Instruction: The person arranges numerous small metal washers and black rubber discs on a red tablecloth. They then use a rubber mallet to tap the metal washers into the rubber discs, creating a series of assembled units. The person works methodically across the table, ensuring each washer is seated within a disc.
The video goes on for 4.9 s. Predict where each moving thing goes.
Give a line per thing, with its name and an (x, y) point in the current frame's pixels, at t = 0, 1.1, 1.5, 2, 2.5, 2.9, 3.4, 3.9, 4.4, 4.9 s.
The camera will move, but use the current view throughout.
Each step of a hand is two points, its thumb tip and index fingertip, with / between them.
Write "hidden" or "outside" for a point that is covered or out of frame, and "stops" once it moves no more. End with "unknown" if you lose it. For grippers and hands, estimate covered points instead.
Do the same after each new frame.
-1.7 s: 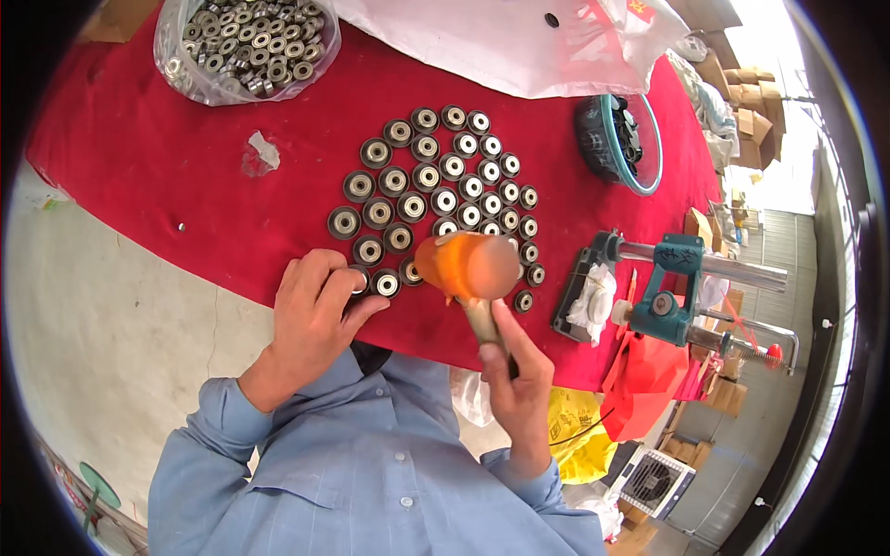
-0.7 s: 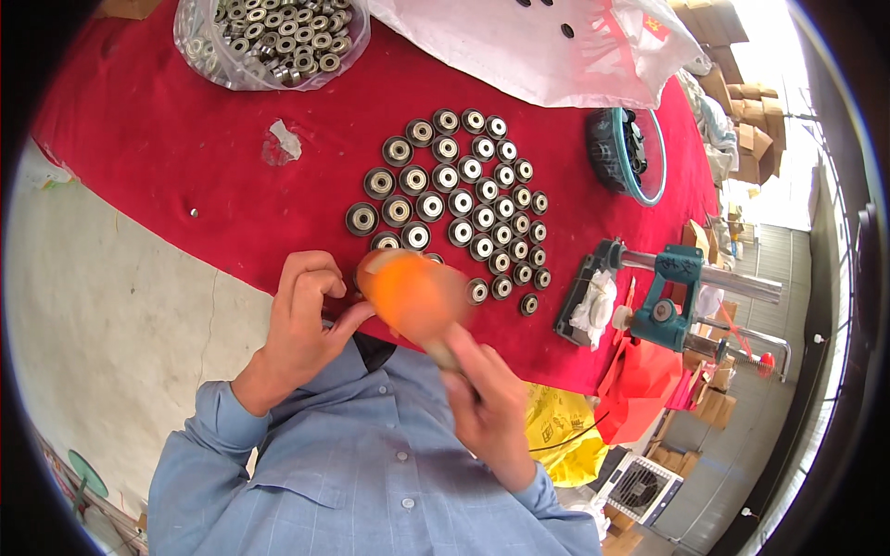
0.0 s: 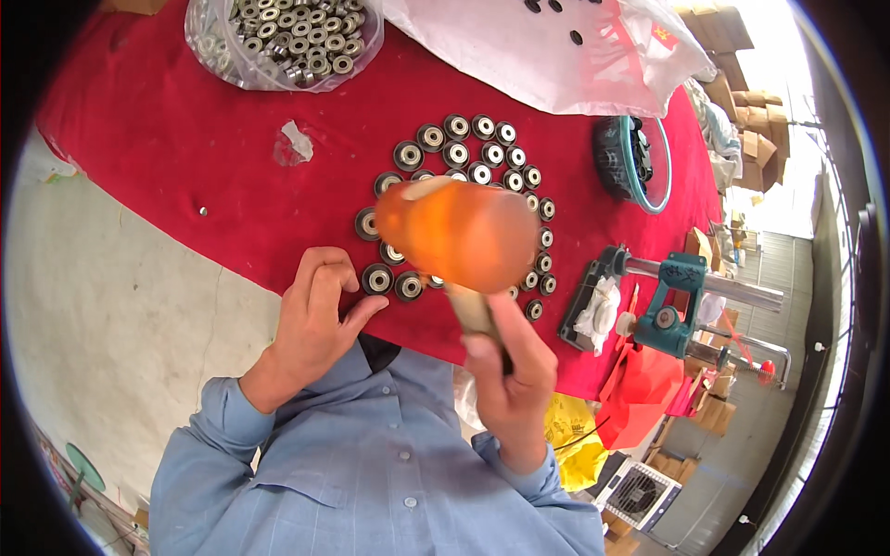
orange mallet with wooden handle: (463, 256) (453, 282) (482, 306) (473, 297) (507, 251) (533, 262) (540, 318) (571, 340) (566, 300) (565, 295)
left hand: (380, 304)/(349, 285) (379, 298)/(346, 274) (382, 308)/(347, 267) (388, 316)/(358, 261) (413, 304)/(398, 202) (423, 295)/(424, 201) unknown
right hand: (462, 332)/(483, 271) (462, 353)/(482, 294) (479, 376)/(505, 325) (487, 357)/(503, 312) (508, 323)/(529, 275) (531, 325)/(553, 285) (528, 380)/(553, 341) (555, 390)/(580, 359) (554, 354)/(578, 322) (554, 356)/(576, 322)

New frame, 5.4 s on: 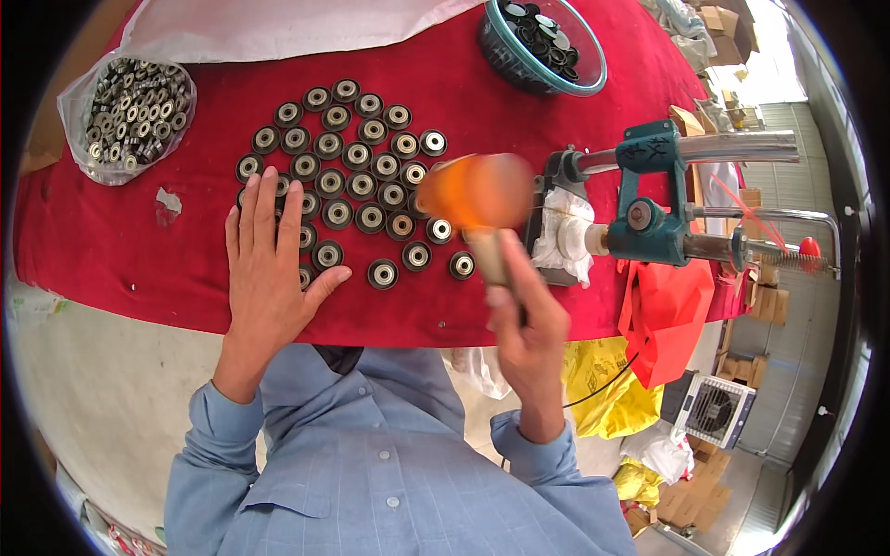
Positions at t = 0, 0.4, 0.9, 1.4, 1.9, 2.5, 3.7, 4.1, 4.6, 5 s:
orange mallet with wooden handle: (480, 211) (443, 234) (446, 190) (427, 183) (352, 192) (415, 201) (321, 223) (284, 239) (328, 256) (324, 276)
right hand: (494, 283)/(503, 229) (467, 307)/(474, 253) (472, 280)/(475, 219) (455, 270)/(458, 206) (397, 270)/(384, 209) (445, 284)/(442, 223) (373, 284)/(349, 226) (338, 299)/(311, 240) (370, 322)/(352, 262) (375, 340)/(353, 282)

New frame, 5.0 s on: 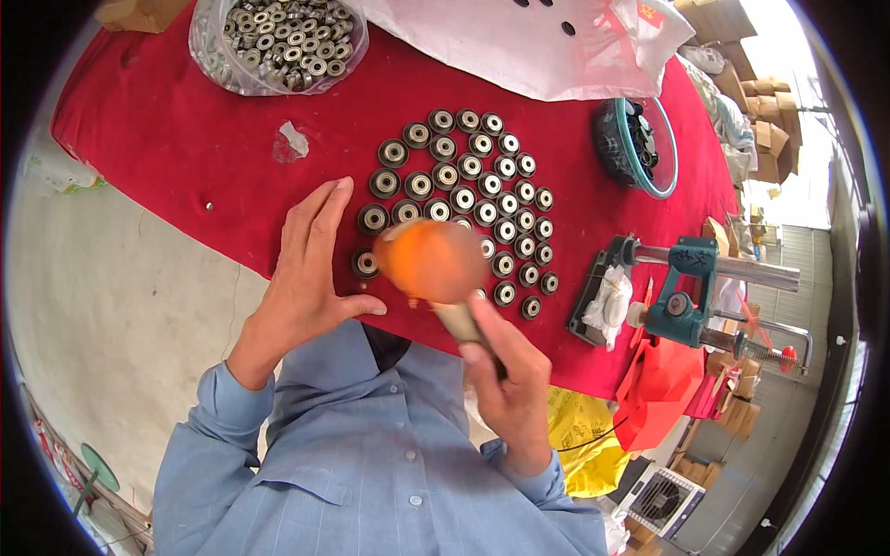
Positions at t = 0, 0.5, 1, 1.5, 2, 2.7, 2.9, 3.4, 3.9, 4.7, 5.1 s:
orange mallet with wooden handle: (437, 277) (496, 293) (587, 264) (586, 215) (585, 223) (590, 213) (597, 210) (538, 120) (518, 160) (492, 151) (466, 137)
left hand: (376, 312)/(349, 181) (372, 305)/(359, 186) (431, 307)/(416, 193) (436, 276)/(418, 185) unknown
right hand: (463, 347)/(472, 292) (500, 363)/(522, 315) (556, 327)/(589, 294) (555, 289)/(592, 249) (492, 286)/(533, 245) (560, 272)/(598, 238) (571, 266)/(599, 231) (530, 205)/(547, 153) (518, 243)/(534, 191) (500, 240)/(512, 181) (478, 225)/(489, 161)

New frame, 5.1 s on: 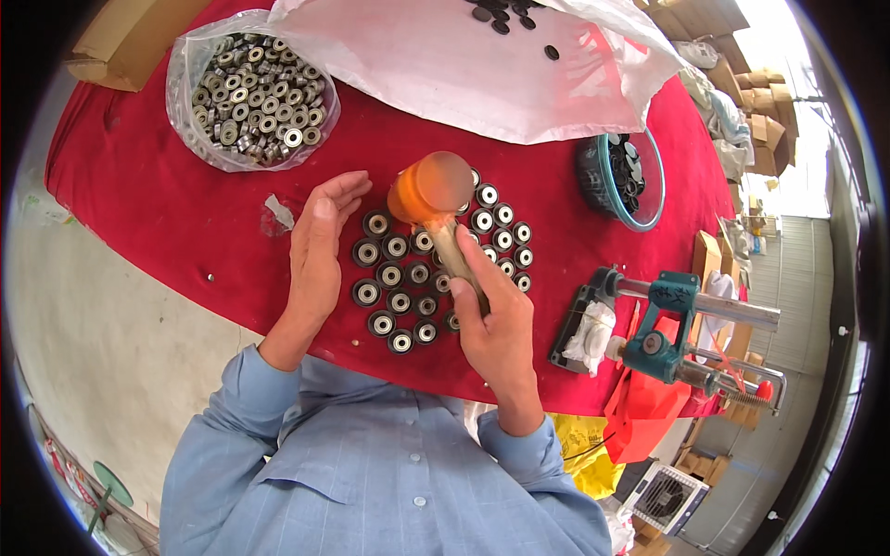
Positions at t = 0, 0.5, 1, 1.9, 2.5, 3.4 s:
orange mallet with wooden handle: (437, 210) (412, 252) (428, 260) (470, 292) (475, 307) (529, 281)
left hand: (317, 195)/(358, 176) (299, 197)/(352, 175) stops
right hand: (454, 286)/(461, 229) (434, 334)/(439, 274) (448, 329)/(453, 275) (473, 361)/(489, 311) (485, 365)/(502, 320) (515, 348)/(539, 302)

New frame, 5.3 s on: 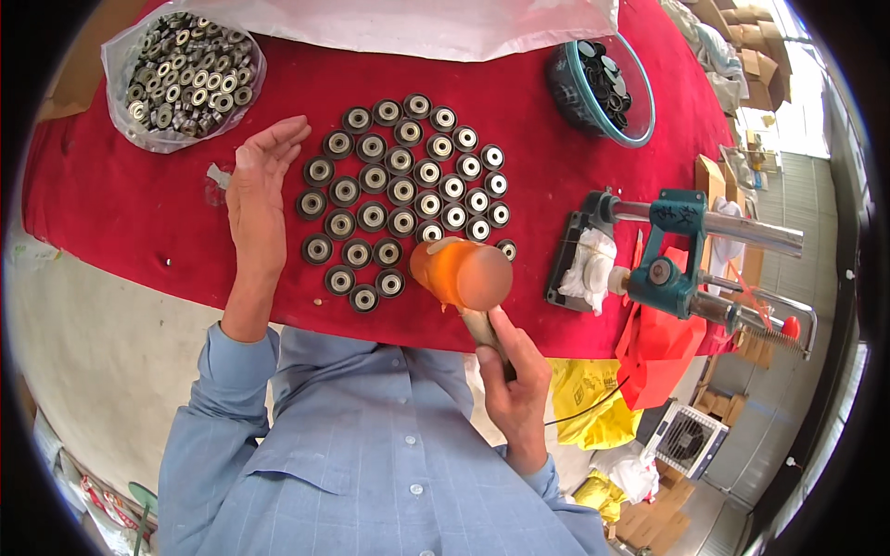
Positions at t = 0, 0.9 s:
orange mallet with wooden handle: (466, 286) (408, 292)
right hand: (480, 351)/(490, 305) (432, 353)/(436, 302)

